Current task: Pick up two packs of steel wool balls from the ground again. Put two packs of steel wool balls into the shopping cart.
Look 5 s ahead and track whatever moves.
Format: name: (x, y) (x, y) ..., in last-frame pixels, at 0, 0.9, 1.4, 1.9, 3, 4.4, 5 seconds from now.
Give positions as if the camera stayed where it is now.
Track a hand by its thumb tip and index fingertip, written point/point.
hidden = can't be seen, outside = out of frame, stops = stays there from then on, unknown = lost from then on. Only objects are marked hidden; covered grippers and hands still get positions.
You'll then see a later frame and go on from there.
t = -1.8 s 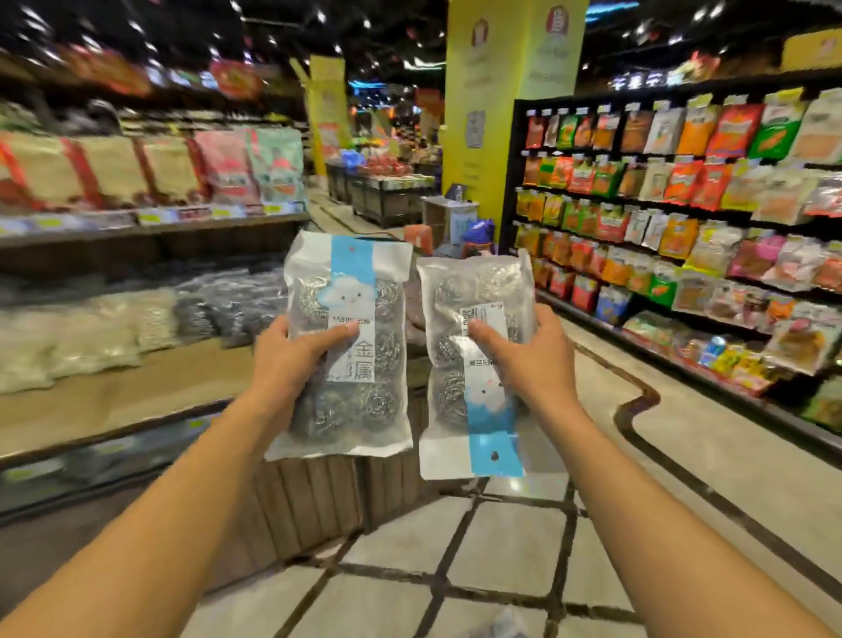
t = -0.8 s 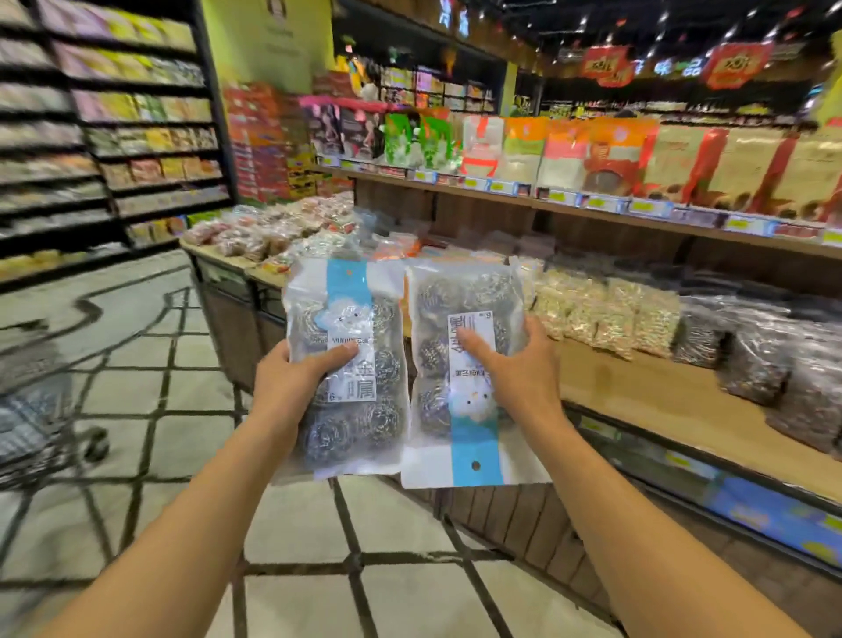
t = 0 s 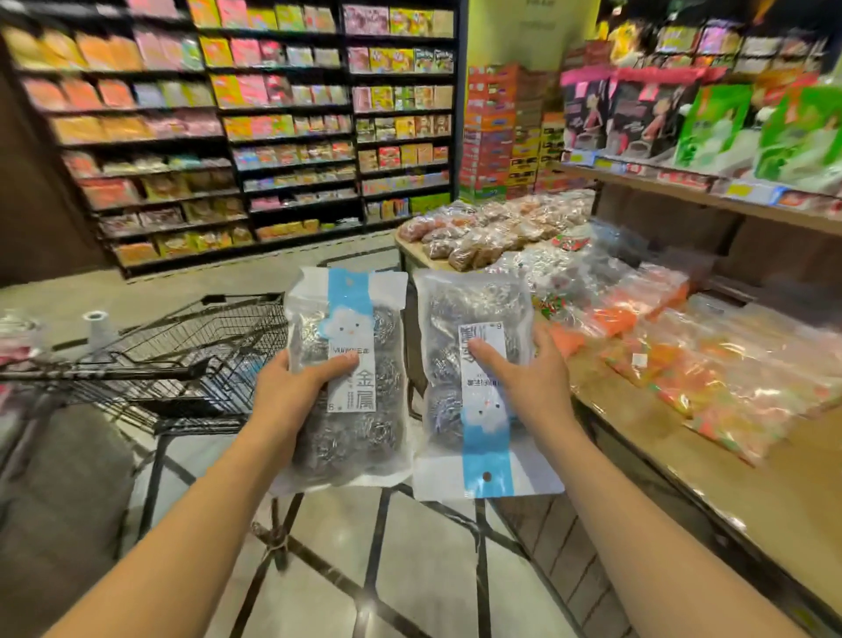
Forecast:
steel wool pack with blue stripe: (346, 379) (272, 277) (255, 253) (207, 266) (191, 366) (210, 383) (210, 383)
steel wool pack with blue stripe: (480, 383) (340, 263) (311, 239) (252, 246) (214, 338) (224, 353) (224, 353)
left hand: (358, 361)/(339, 354) (275, 260)/(264, 263) (258, 241)/(245, 244) (207, 254)/(196, 260) (186, 351)/(177, 366) (196, 366)/(179, 374) (104, 288)/(78, 299)
right hand: (475, 337)/(524, 311) (320, 231)/(355, 234) (299, 222)/(311, 218) (239, 234)/(248, 231) (197, 333)/(199, 328) (204, 349)/(198, 344) (109, 280)/(83, 281)

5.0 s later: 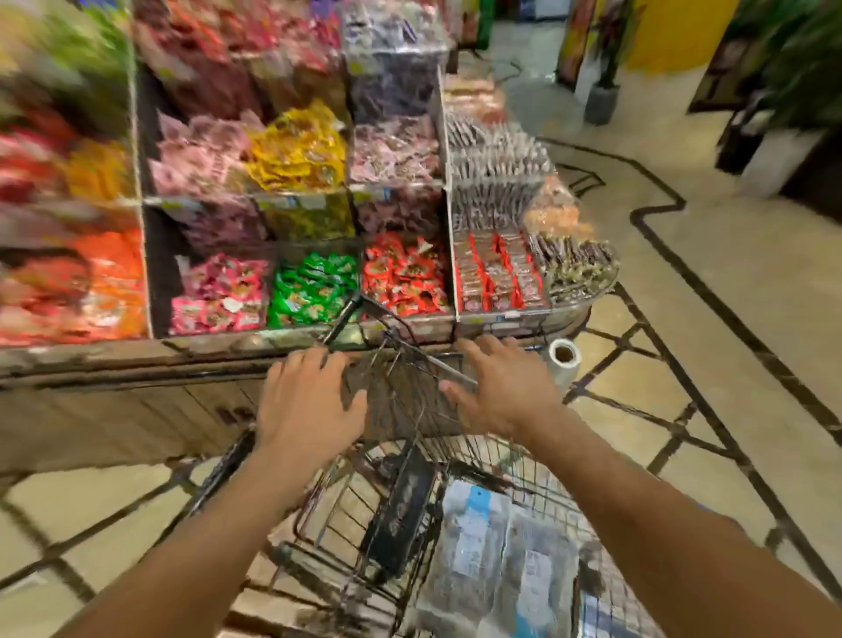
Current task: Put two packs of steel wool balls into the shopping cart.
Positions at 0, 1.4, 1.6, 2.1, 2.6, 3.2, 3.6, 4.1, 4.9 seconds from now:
right hand: (439, 380)/(457, 340) outside outside outside outside outside outside outside outside

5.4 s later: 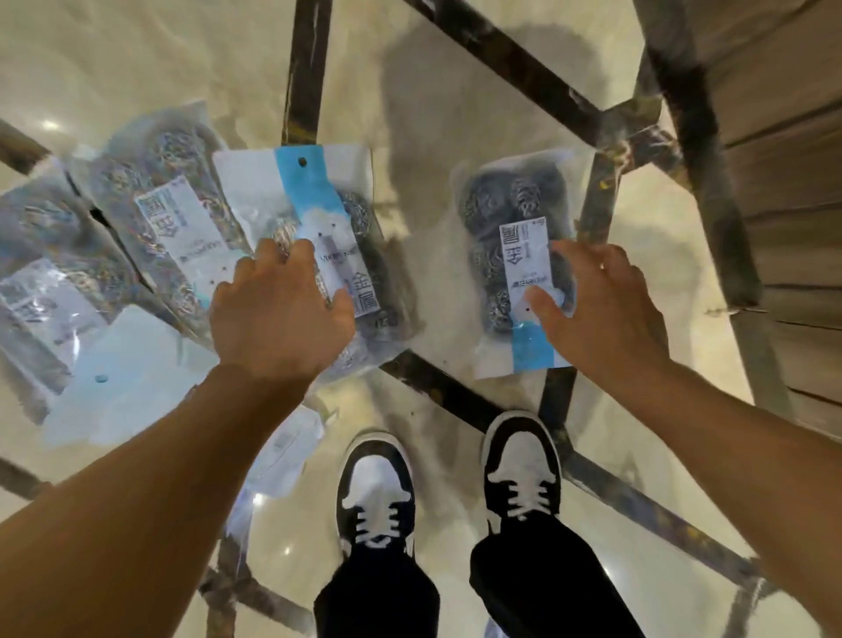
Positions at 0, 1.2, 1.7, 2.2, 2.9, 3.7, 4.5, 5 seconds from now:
steel wool pack with blue stripe: (326, 257) (99, 96) hidden hidden hidden hidden hidden hidden
steel wool pack with blue stripe: (521, 263) (611, 106) hidden hidden hidden hidden hidden hidden
left hand: (344, 282)/(302, 242) (203, 161)/(50, 92) unknown
right hand: (530, 293)/(555, 244) outside unknown

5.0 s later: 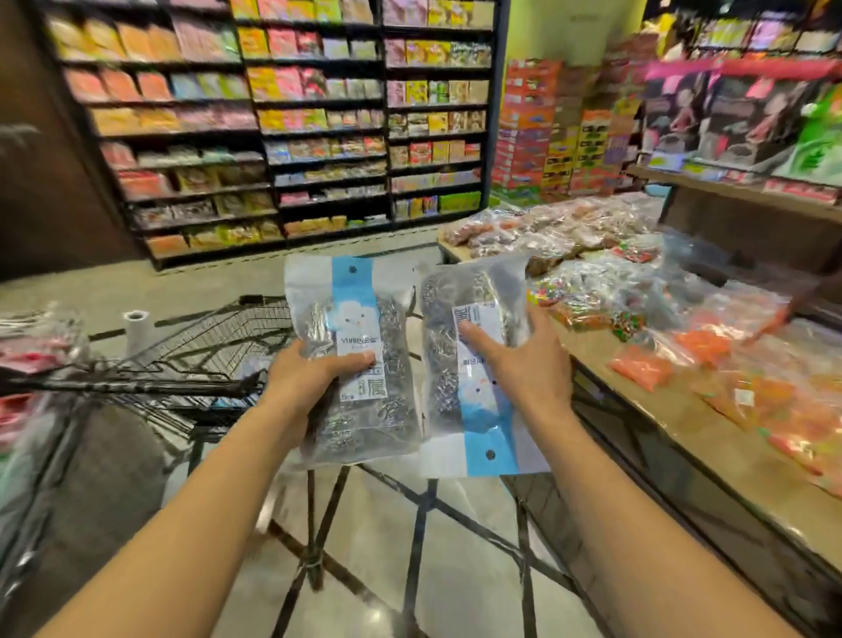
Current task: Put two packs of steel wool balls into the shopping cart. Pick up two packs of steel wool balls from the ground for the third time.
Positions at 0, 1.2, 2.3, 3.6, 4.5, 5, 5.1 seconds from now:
steel wool pack with blue stripe: (355, 362) (284, 272) (218, 324) (244, 401) (235, 311) hidden hidden
steel wool pack with blue stripe: (479, 367) (347, 254) (255, 296) (267, 370) (249, 295) hidden hidden
left hand: (379, 358)/(345, 349) (293, 267)/(281, 270) (224, 315)/(206, 343) (249, 388)/(237, 415) (158, 313)/(132, 321) (141, 266)/(102, 282) (150, 263)/(111, 282)
right hand: (466, 317)/(517, 296) (330, 226)/(354, 232) (238, 293)/(250, 292) (253, 367)/(257, 360) (175, 290)/(157, 289) (108, 264)/(64, 264) (107, 264)/(61, 264)

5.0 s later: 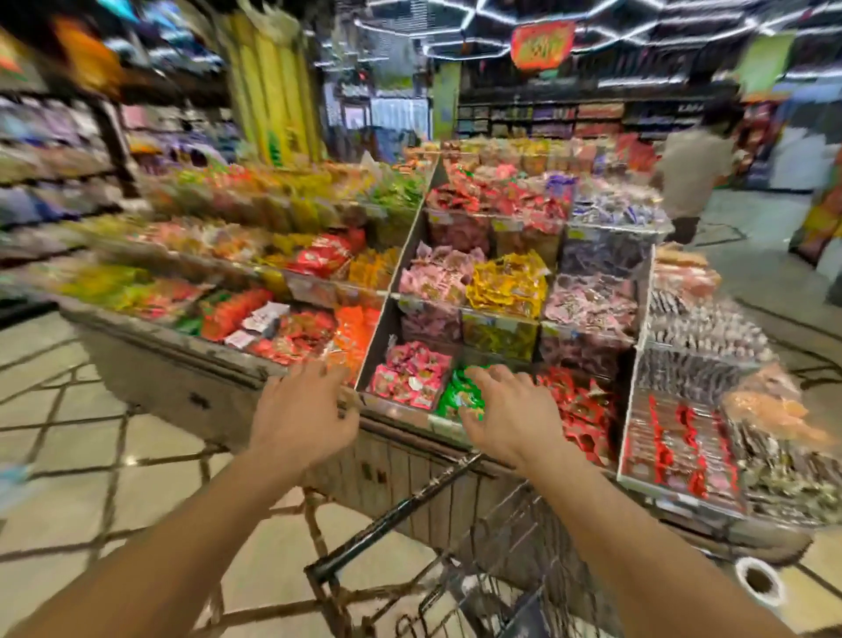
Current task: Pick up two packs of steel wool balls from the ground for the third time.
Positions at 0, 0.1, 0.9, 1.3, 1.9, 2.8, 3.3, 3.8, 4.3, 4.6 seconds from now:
left hand: (359, 408)/(345, 376) (301, 397)/(285, 363) outside outside outside outside outside outside outside outside
right hand: (459, 406)/(467, 370) (409, 390)/(419, 355) (15, 378)/(38, 340) outside outside outside outside outside outside outside

